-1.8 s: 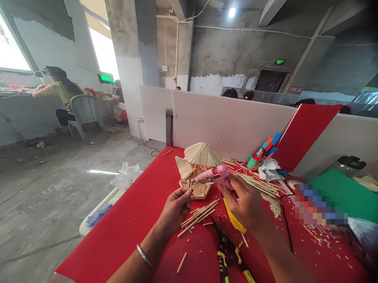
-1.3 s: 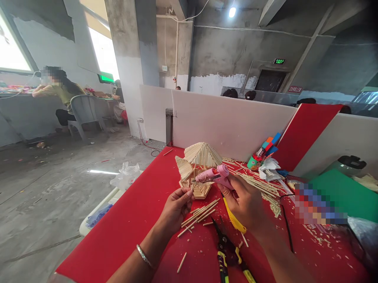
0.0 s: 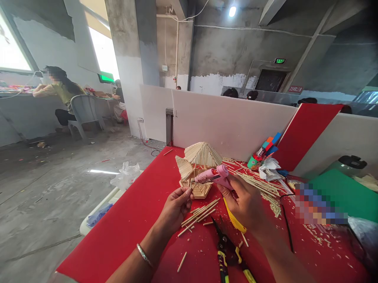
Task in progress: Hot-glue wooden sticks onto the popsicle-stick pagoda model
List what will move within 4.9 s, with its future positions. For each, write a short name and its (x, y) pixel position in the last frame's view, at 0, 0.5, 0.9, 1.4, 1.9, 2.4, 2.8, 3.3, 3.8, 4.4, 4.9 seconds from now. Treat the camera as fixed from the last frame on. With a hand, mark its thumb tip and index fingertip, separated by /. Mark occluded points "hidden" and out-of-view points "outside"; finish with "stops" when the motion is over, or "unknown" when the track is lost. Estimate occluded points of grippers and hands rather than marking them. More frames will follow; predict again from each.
pink hot glue gun: (216, 175) (216, 175) (217, 175) (214, 176) (214, 173) (214, 173) (215, 172) (214, 172) (214, 171) (216, 171) (230, 179)
right hand: (221, 186)/(220, 176) (221, 185)/(221, 175) (222, 185)/(221, 175) (220, 186)/(218, 175) (219, 183)/(217, 171) (217, 183)/(217, 173) (219, 180)/(219, 172) (218, 181)/(218, 171) (218, 181)/(218, 174) (219, 181)/(219, 176) (233, 187)/(232, 190)

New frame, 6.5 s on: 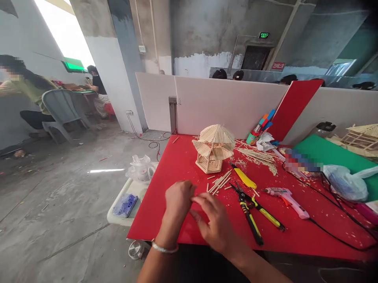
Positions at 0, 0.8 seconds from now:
left hand: (193, 186)/(191, 194) (142, 180)/(141, 178)
right hand: (195, 211)/(190, 200) (142, 172)/(141, 169)

